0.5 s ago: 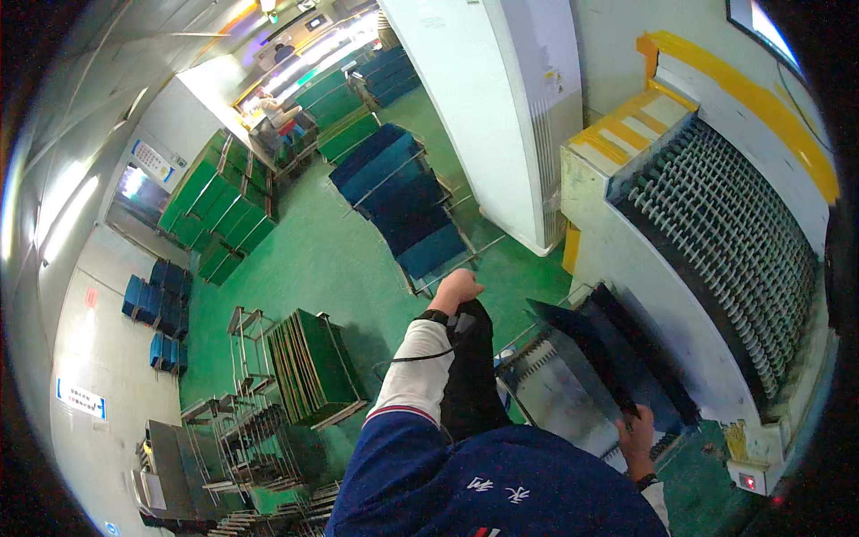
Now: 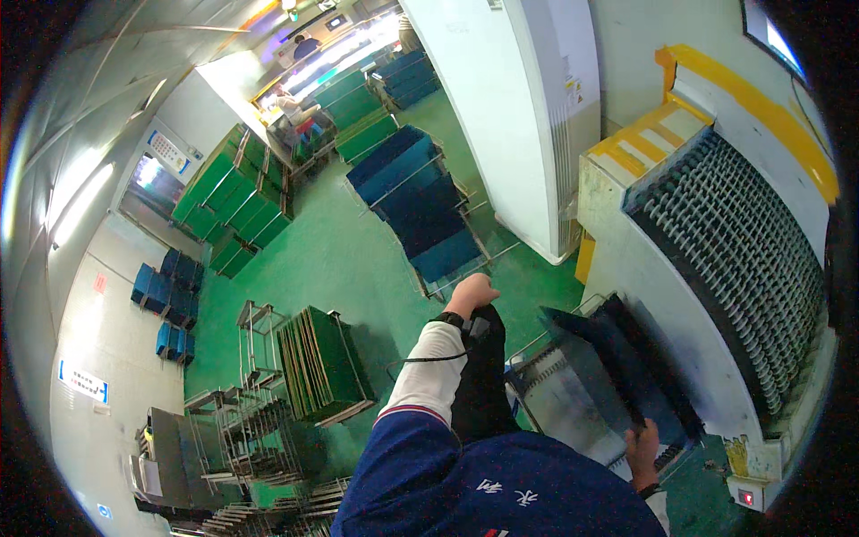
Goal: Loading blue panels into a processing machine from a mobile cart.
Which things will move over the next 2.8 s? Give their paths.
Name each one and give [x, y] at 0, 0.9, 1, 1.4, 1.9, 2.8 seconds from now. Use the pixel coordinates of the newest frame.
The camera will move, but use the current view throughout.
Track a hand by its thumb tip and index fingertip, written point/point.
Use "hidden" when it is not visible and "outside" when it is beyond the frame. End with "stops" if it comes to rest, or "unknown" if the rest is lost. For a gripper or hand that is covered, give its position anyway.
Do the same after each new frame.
blue panel: [600, 362] [607, 372] [623, 362] [662, 327] [661, 323] [721, 319]
left hand: [495, 296]/[486, 293] [494, 295]/[488, 291] [492, 294]/[488, 290] [309, 226]/[305, 226] [430, 251]/[435, 242] [392, 216]/[404, 222]
right hand: [627, 436]/[638, 424] [637, 436]/[648, 425] [648, 435]/[661, 424] [679, 417]/[691, 410] [680, 409]/[687, 405] [763, 358]/[750, 358]

